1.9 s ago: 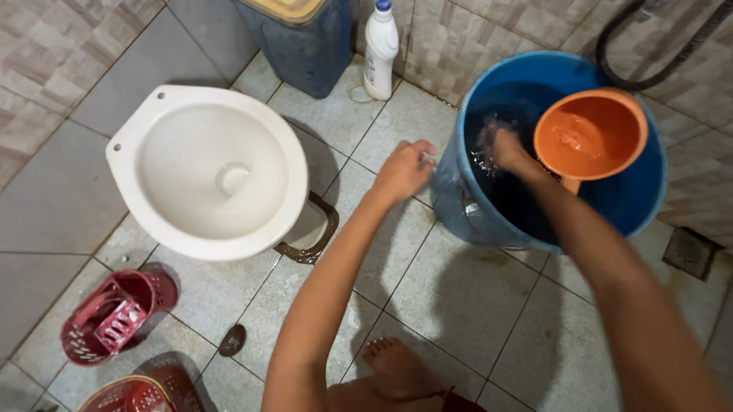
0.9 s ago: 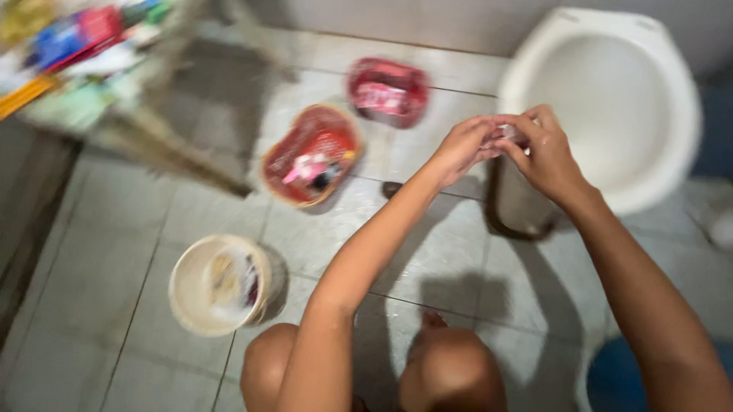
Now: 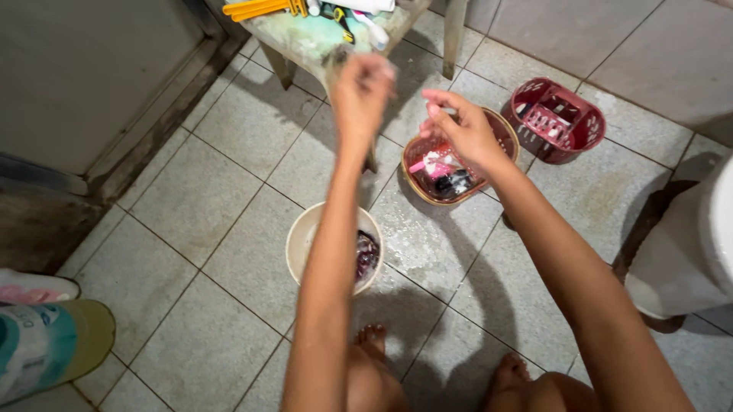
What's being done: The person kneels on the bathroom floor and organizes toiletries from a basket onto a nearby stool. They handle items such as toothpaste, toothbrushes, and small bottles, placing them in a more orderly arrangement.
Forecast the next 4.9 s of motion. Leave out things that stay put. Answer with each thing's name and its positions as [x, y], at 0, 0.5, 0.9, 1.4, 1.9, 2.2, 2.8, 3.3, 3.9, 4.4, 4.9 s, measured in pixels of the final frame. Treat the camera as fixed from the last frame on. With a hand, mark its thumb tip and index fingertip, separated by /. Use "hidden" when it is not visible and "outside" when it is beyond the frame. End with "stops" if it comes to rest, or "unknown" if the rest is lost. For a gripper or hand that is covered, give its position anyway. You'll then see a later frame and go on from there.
red oval basket with tan rim: [458, 158] [458, 158] [461, 152] [475, 164] [483, 181] [480, 181] [470, 152] stops
clear plastic bag with dark contents: [451, 177] [451, 177] [451, 177] [451, 177] [459, 189] [471, 179] [479, 155] [461, 158] [478, 149] [476, 143] [477, 142]
left hand: [382, 74]/[380, 65] [322, 47]/[314, 23] [423, 167]/[407, 144] [421, 188]/[411, 165] [427, 195]/[420, 166] [426, 197]/[417, 169] [450, 197]/[448, 163] [449, 165]/[447, 167] [452, 162]/[453, 153] [452, 156]/[448, 156] [456, 155]/[452, 155]
right hand: [431, 113]/[423, 98] [490, 157]/[482, 144] [489, 162]/[484, 156] [471, 169]/[480, 164] [477, 183]/[481, 180] [490, 174]/[493, 170] [503, 164]/[501, 155] [499, 149]/[493, 146] [482, 174]/[488, 171] [470, 168]/[474, 171] [469, 165]/[476, 167]

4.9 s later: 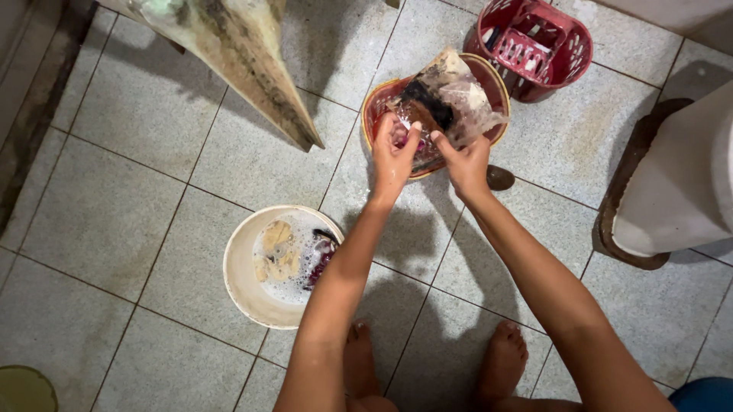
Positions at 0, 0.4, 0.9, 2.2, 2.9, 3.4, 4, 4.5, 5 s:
red oval basket with tan rim: [434, 116] [434, 116] [434, 116] [457, 146] [457, 151] [456, 148] [455, 149] [457, 149] [454, 142]
clear plastic bag with dark contents: [441, 104] [445, 105] [433, 112] [434, 139] [436, 142] [426, 140] [414, 143] [465, 136] [508, 134]
left hand: [418, 124]/[413, 124] [425, 129]/[416, 124] [410, 129]/[405, 123] [391, 162]/[382, 140] [393, 169]/[381, 145] [393, 170]/[380, 145] [393, 172]/[381, 148] [393, 172]/[380, 148] [396, 167]/[386, 150]
right hand: [434, 133]/[443, 133] [440, 131]/[446, 122] [462, 125]/[465, 109] [436, 130]/[436, 125] [431, 139]/[434, 128] [416, 165]/[439, 138] [401, 162]/[401, 147] [472, 153]/[461, 145] [496, 150]/[485, 129]

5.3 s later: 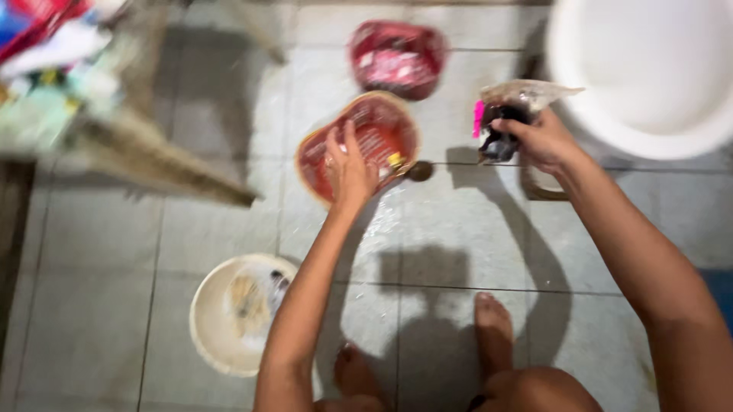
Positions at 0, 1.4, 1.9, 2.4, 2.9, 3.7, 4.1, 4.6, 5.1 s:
red oval basket with tan rim: [357, 149] [380, 136] [348, 164] [361, 169] [353, 162] [350, 159] [347, 161] [346, 159] [342, 175]
green and silver sachet: hidden hidden hidden [369, 201] [371, 192] [356, 176] [355, 176] [341, 159] [306, 137]
left hand: [372, 163]/[347, 121] [388, 147]/[366, 111] [350, 201]/[324, 174] [359, 228]/[354, 198] [359, 225]/[341, 188] [343, 193]/[321, 167] [342, 195]/[321, 168] [335, 179]/[297, 159] [311, 150]/[303, 144]
right hand: [497, 124]/[498, 104] outside [396, 157]/[386, 153] [392, 195]/[374, 195] [383, 176]/[373, 172] [376, 170]/[358, 151] [375, 175]/[360, 159] [351, 165]/[351, 156] [320, 137]/[318, 121]

